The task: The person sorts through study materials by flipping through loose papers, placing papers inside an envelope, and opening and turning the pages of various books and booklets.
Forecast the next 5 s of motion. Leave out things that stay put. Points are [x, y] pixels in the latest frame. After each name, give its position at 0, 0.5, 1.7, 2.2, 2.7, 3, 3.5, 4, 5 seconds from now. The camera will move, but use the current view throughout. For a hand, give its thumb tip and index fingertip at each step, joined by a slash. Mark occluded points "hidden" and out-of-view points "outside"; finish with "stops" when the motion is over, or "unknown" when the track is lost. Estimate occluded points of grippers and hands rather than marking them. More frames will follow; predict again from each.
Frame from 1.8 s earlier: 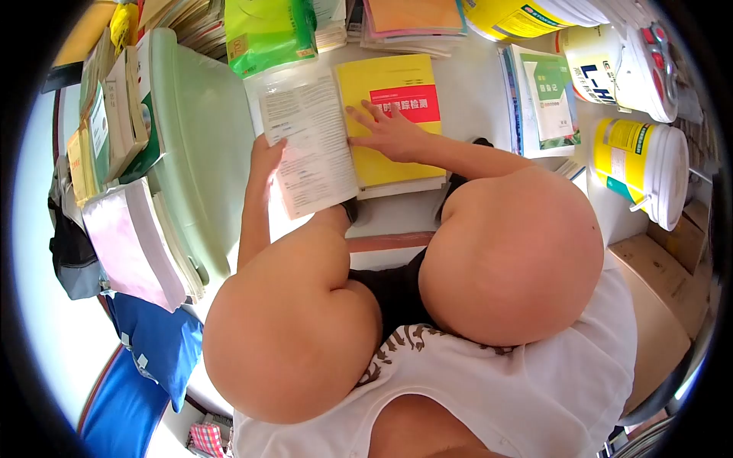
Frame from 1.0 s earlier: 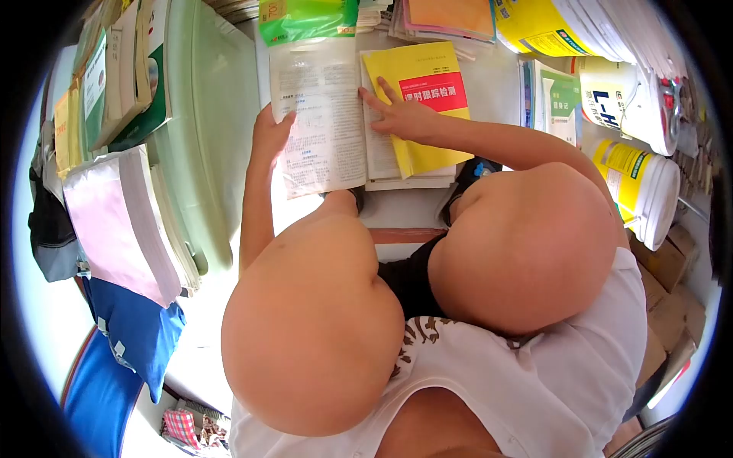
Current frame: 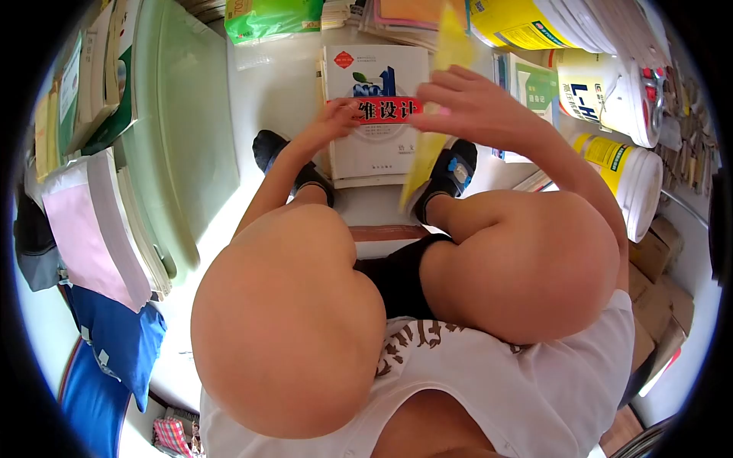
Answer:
yellow booklet with red title band: [438, 109] [368, 113] [335, 110] [350, 190] [224, 88] [226, 85] [226, 82] [331, 201] [329, 93]
thick white workbook with red title band: [376, 114] [421, 112] [389, 110] [371, 110] [326, 118] [321, 119] [316, 120] [354, 117] [388, 179]
white answer booklet with blue title: hidden hidden [405, 97] [405, 97] [381, 107] [384, 106] [381, 105] [450, 97] [397, 111]
left hand: [358, 107]/[358, 106] [325, 100]/[318, 85] [373, 107]/[369, 99] [337, 108]/[336, 104] [249, 118]/[247, 114] [249, 117]/[247, 111] [250, 113]/[249, 108] [310, 105]/[314, 97] [363, 96]/[368, 97]
right hand: [451, 116]/[418, 122] [424, 97]/[426, 81] [379, 148]/[372, 109] [377, 119]/[372, 100] [358, 117]/[334, 112] [354, 115]/[333, 107] [354, 115]/[339, 111] [448, 84]/[458, 89] [433, 91]/[439, 72]

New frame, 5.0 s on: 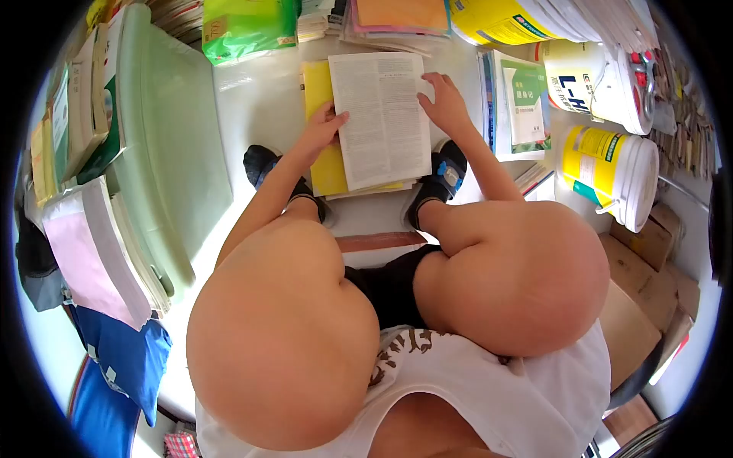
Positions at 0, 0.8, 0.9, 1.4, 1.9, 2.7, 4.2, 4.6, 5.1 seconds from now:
white answer booklet with blue title: [380, 119] [372, 120] [373, 119] [364, 118] [369, 112] [375, 117] [361, 109] [403, 110] [389, 96]
green booklet: hidden hidden hidden hidden [327, 80] [330, 118] hidden [342, 171] [342, 171]
left hand: [344, 107]/[351, 107] [341, 99]/[347, 101] [332, 100]/[342, 106] [327, 114]/[310, 84] [335, 121]/[340, 93] [346, 121]/[342, 105] [318, 117]/[324, 101] [373, 95]/[378, 81] [309, 82]/[302, 71]
right hand: [415, 96]/[420, 76] [415, 113]/[420, 105] [415, 116]/[419, 107] [408, 123]/[403, 93] [337, 127]/[355, 108] [360, 106]/[362, 109] [409, 71]/[401, 74] [401, 81]/[394, 70] [441, 59]/[447, 48]

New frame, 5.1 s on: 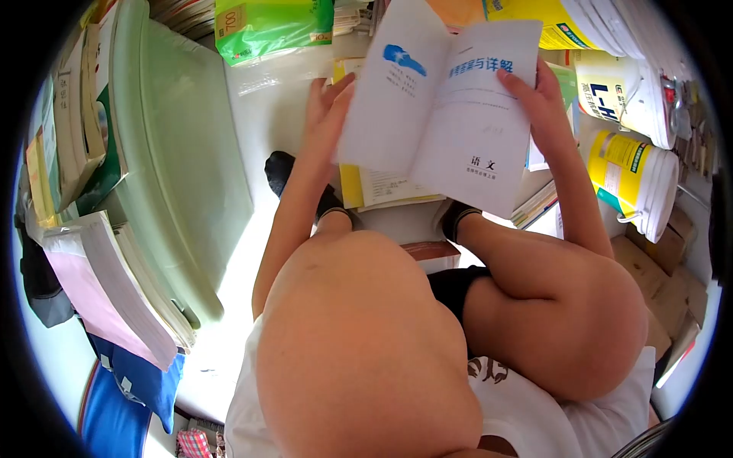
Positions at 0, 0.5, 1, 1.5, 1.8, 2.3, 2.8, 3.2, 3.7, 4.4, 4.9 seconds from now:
white answer booklet with blue title: [441, 109] [471, 129] [426, 136] [419, 137] [427, 141] [426, 137] [489, 154] [491, 108] [429, 136] [455, 132] [455, 132]
green booklet: [387, 187] [387, 187] [387, 187] [387, 187] [363, 128] [376, 121] [402, 120] [264, 105] [223, 129] [341, 104] [315, 101]
loose printed sheet: hidden hidden hidden hidden hidden hidden hidden [427, 125] [427, 125] [456, 96] [542, 105]
left hand: [351, 88]/[337, 72] [428, 102]/[419, 75] [372, 72]/[422, 77] [393, 111]/[415, 113] [372, 121]/[359, 103] [380, 125]/[370, 110] [359, 125]/[352, 100] [176, 138]/[169, 112] [195, 149]/[198, 126] [275, 125]/[263, 95] [252, 131]/[242, 103]
right hand: [502, 72]/[504, 58] [518, 77]/[509, 54] [481, 79]/[459, 67] [478, 112]/[465, 100] [472, 125]/[469, 113] [465, 124]/[464, 117] [507, 106]/[507, 94] [516, 95]/[514, 84] [458, 112]/[465, 105] [460, 108]/[460, 111] [593, 100]/[590, 97]

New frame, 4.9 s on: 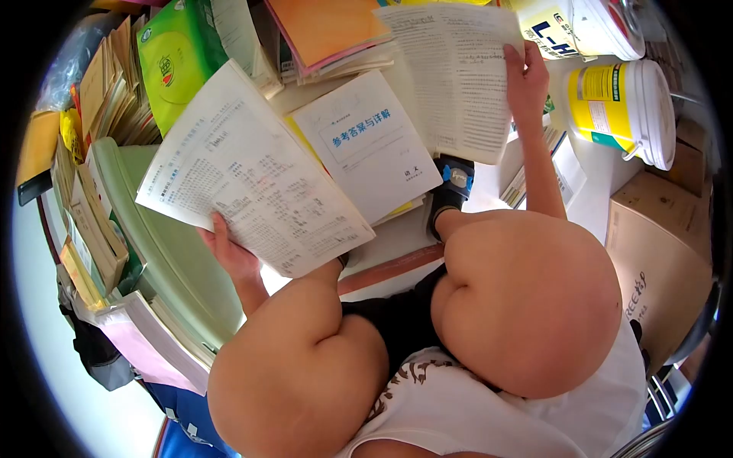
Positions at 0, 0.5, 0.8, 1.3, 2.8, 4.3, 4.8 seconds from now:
green booklet: [252, 174] [253, 177] [262, 173] [347, 159] [366, 147] [398, 136] [357, 139]
loose printed sheet: [452, 82] [375, 142] [371, 144] hidden [323, 121] stops
left hand: [215, 214]/[204, 195] [215, 213]/[202, 194] [221, 212]/[211, 191] [299, 168]/[286, 147] [346, 153]/[351, 115] [315, 168]/[296, 139] [283, 115]/[337, 95]
right hand: [509, 47]/[508, 45] [403, 106]/[411, 102] [402, 117]/[407, 118] [405, 102]/[393, 103] [403, 111]/[383, 123] [475, 100]/[463, 87] [375, 76]/[346, 72]

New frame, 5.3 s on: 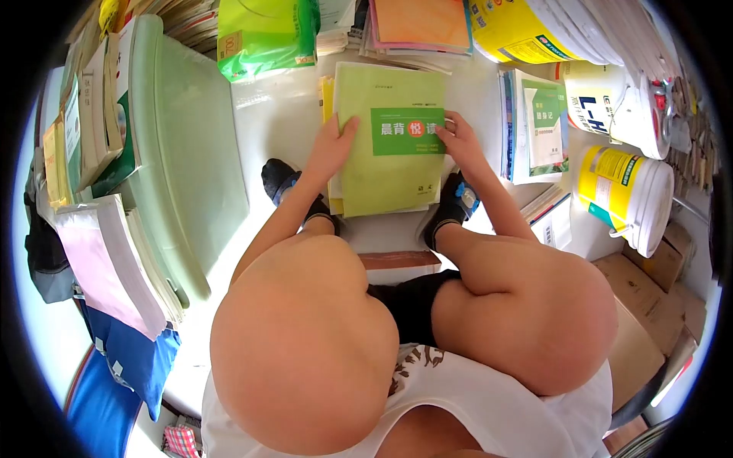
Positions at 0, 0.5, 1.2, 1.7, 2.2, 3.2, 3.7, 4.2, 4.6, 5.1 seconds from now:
yellow booklet with red title band: [328, 103] [341, 115] [391, 205] [386, 205] [415, 209] hidden hidden hidden hidden hidden
green booklet: [391, 139] [394, 141] [399, 133] [398, 132] [416, 133] [431, 143] [436, 168] [435, 126] [403, 151] [400, 146]
left hand: [359, 124]/[354, 118] [356, 129]/[336, 106] [353, 130]/[338, 110] [353, 131]/[331, 108] [406, 134]/[387, 102] [401, 153]/[382, 121] [385, 140]/[365, 134] [397, 132]/[377, 111] [374, 130]/[355, 111] [364, 141]/[345, 117]
right hand: [437, 127]/[434, 116] [428, 135]/[439, 125] [434, 129]/[442, 117] [432, 133]/[441, 124] [444, 132]/[453, 126] [449, 154]/[458, 124] [451, 147]/[463, 139] [447, 137]/[454, 113] [428, 132]/[430, 124] [424, 135]/[440, 127]

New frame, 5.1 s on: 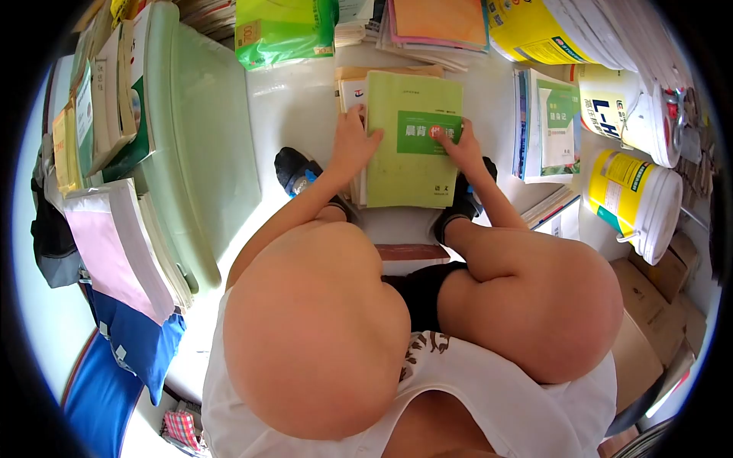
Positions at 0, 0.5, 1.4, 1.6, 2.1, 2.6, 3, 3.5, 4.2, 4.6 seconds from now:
thick white workbook with red title band: [354, 96] [348, 129] [422, 79] [451, 90] [435, 109] [434, 122] [429, 134] [423, 129] hidden hidden
green booklet: [415, 140] [403, 139] [430, 139] [453, 134] [427, 142] [420, 150] [415, 159] [410, 150] [420, 122] [394, 131]
left hand: [380, 133]/[361, 109] [372, 128]/[340, 112] [413, 141]/[397, 93] [405, 140]/[385, 87] [388, 152]/[379, 115] [378, 137]/[373, 113] [374, 149]/[370, 128] [383, 151]/[376, 130] [384, 152]/[367, 124] [374, 160]/[367, 143]
right hand: [439, 130]/[455, 122] [436, 127]/[447, 110] [465, 142]/[459, 127] [469, 145]/[478, 120] [444, 144]/[453, 116] [443, 143]/[450, 125] [441, 148]/[446, 127] [435, 150]/[442, 128] [447, 140]/[450, 119] [419, 134]/[419, 118]

